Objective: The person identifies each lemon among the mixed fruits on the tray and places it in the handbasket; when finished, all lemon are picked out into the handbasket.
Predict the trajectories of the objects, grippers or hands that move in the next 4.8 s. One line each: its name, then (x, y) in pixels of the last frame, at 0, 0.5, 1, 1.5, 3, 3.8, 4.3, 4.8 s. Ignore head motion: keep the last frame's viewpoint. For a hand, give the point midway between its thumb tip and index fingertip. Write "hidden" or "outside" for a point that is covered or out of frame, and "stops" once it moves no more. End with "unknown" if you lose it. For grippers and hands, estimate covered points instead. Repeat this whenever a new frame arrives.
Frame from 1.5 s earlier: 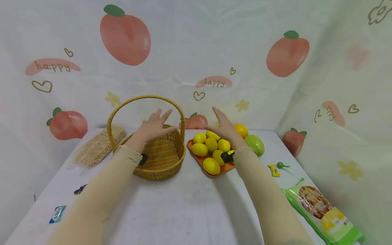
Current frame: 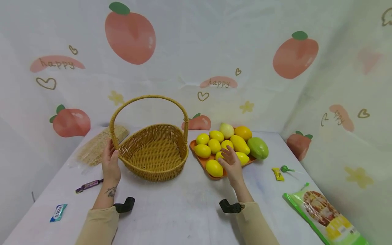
yellow lemon: (214, 168) (213, 168) (212, 165) (209, 160) (135, 158) stops
yellow lemon: (220, 157) (220, 157) (220, 157) (220, 157) (220, 157) (216, 162) (213, 163) (213, 159)
right hand: (221, 152) (211, 160) (207, 164) (206, 158) (180, 139) (217, 155) (210, 161) (210, 156)

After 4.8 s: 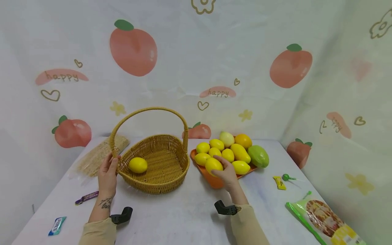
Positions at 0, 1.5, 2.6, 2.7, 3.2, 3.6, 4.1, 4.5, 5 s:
yellow lemon: (214, 167) (151, 161) stops
yellow lemon: (241, 167) (241, 167) (239, 167) (239, 167) (236, 168) (233, 170) (206, 169) (175, 157) (162, 143)
right hand: (210, 164) (167, 149) (239, 163) (239, 164) (234, 167) (229, 168) (202, 167) (170, 154) (157, 140)

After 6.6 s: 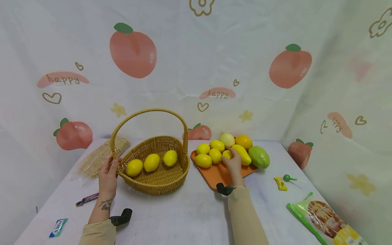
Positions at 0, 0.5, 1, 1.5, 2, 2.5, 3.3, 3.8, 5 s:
yellow lemon: (227, 156) (228, 161) (219, 155) (183, 158) (156, 172) stops
right hand: (224, 153) (225, 158) (215, 152) (176, 157) (150, 167) (171, 158) (218, 145) (217, 151) (219, 153)

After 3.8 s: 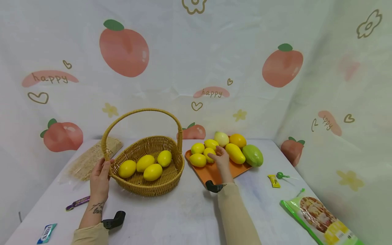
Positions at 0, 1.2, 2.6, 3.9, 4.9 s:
yellow lemon: (209, 155) (215, 155) (155, 163) (164, 170) (164, 170)
right hand: (211, 150) (213, 152) (148, 162) (196, 141) (196, 157)

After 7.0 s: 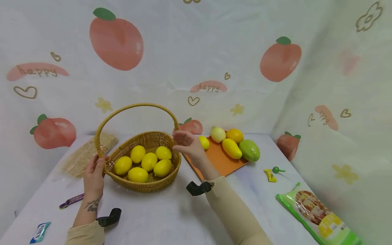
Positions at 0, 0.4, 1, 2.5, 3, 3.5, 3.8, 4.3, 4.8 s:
yellow lemon: (203, 143) (203, 143) (203, 143) (203, 134) (178, 157) (153, 176) stops
right hand: (172, 141) (196, 132) (203, 136) (203, 132) (175, 156) (162, 157) (181, 141) (195, 135) (191, 144)

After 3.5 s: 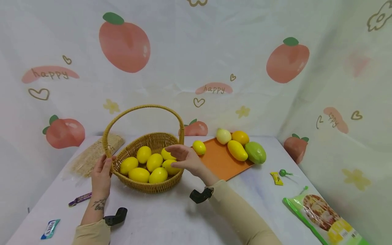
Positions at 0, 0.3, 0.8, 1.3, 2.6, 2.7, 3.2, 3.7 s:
yellow lemon: (199, 148) (199, 148) (199, 148) (198, 146) (172, 154) (163, 148) (155, 133) (154, 146)
right hand: (167, 157) (186, 142) (201, 137) (196, 145) (170, 152) (159, 147) (151, 131) (156, 139)

